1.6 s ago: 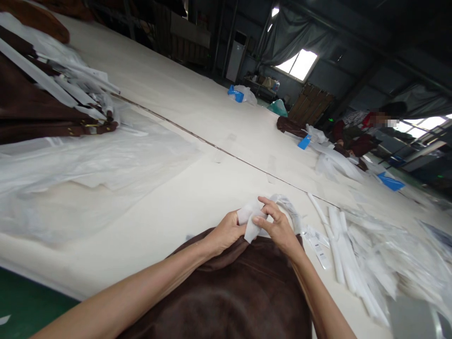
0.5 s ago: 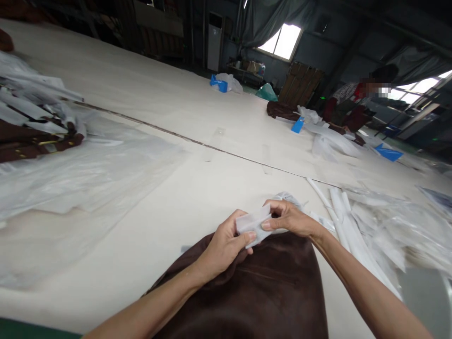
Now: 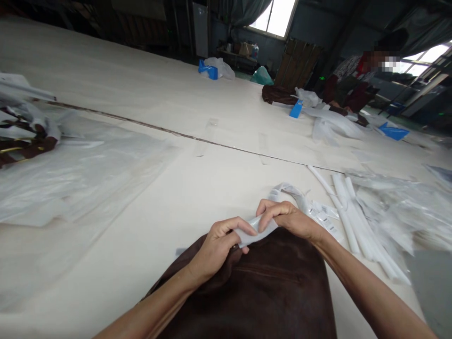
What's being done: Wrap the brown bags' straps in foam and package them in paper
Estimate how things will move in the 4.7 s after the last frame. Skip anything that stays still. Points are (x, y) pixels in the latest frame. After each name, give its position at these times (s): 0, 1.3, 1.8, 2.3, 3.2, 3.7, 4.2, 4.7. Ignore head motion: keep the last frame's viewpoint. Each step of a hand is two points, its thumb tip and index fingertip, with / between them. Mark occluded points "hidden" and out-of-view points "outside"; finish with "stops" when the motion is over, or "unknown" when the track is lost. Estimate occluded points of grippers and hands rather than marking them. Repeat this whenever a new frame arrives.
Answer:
brown leather handbag: (258, 292) hidden hidden (279, 271) (240, 307) (241, 313) (254, 290) (252, 290)
small white foam strap wrap: (254, 232) hidden hidden (254, 215) (253, 222) (252, 224) (249, 220) (252, 218)
piece of clear tape: hidden hidden outside outside (254, 227) hidden hidden hidden
right hand: (267, 224)/(262, 233) outside outside outside (255, 229)/(262, 239) (255, 234)/(257, 237) (250, 223)/(252, 227) (265, 210)/(264, 216)

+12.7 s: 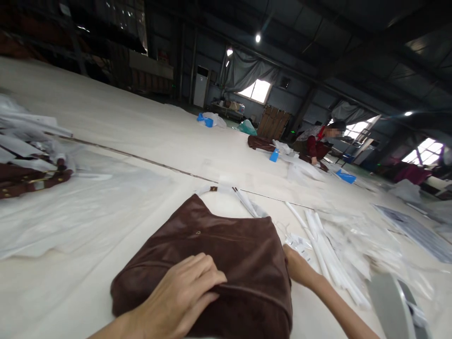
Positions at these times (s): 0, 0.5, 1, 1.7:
brown leather handbag: (215, 259) (213, 260) (209, 275) (212, 267)
long white paper strip: (227, 184) (227, 184) (227, 184) (242, 191)
left hand: (213, 286)/(226, 284) (221, 294)/(237, 291) (217, 214)/(217, 217) (240, 199)/(237, 200)

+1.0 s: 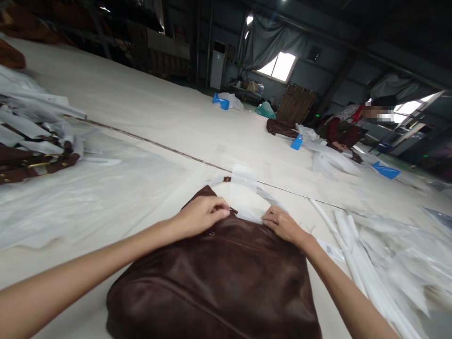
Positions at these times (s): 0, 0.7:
brown leather handbag: (219, 278) (222, 268)
long white paper strip: (244, 184) (260, 187)
left hand: (229, 214)/(229, 217) (257, 192)/(253, 193)
right hand: (264, 222)/(261, 227) (261, 198)/(269, 201)

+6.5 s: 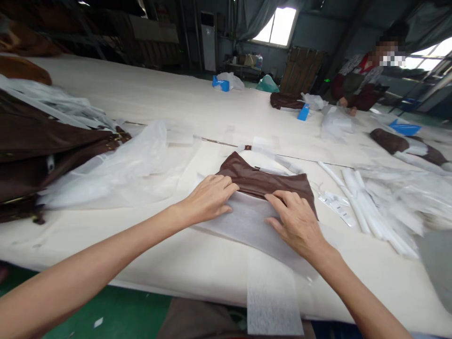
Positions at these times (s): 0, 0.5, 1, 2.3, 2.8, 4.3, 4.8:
brown leather handbag: (263, 188) (266, 182) (270, 191) (264, 194) (258, 194) (252, 184) (256, 186)
large white paper sheet: (251, 224) (264, 212) (270, 227) (251, 235) (259, 238) (270, 233) (270, 233)
left hand: (229, 208)/(236, 194) (239, 205)/(238, 195) (237, 202)/(242, 207) (241, 218)/(246, 209) (247, 237)/(260, 209) (247, 212)/(263, 203) unknown
right hand: (270, 215)/(266, 197) (295, 214)/(301, 204) (307, 219)/(306, 224) (257, 244)/(242, 225) (281, 239)/(267, 218) (300, 222)/(295, 210) (353, 204)/(354, 204)

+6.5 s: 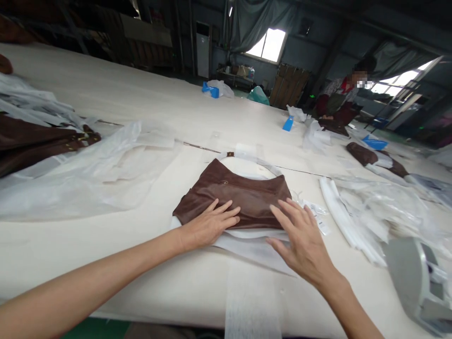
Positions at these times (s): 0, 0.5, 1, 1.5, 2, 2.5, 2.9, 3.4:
brown leather handbag: (237, 200) (237, 205) (233, 207) (233, 208) (233, 210) (237, 210) (242, 210) (243, 207)
long white paper strip: (253, 301) (253, 301) (249, 209) (246, 153) (238, 193) (241, 208) (245, 205) (246, 202)
left hand: (219, 227)/(239, 225) (238, 239)/(255, 224) (235, 240)/(253, 223) (236, 242)/(248, 223) (239, 240)/(246, 224) (230, 223)/(235, 202) (230, 254)/(248, 223) (221, 239)/(249, 224)
right hand: (271, 240)/(269, 216) (255, 266)/(243, 241) unknown

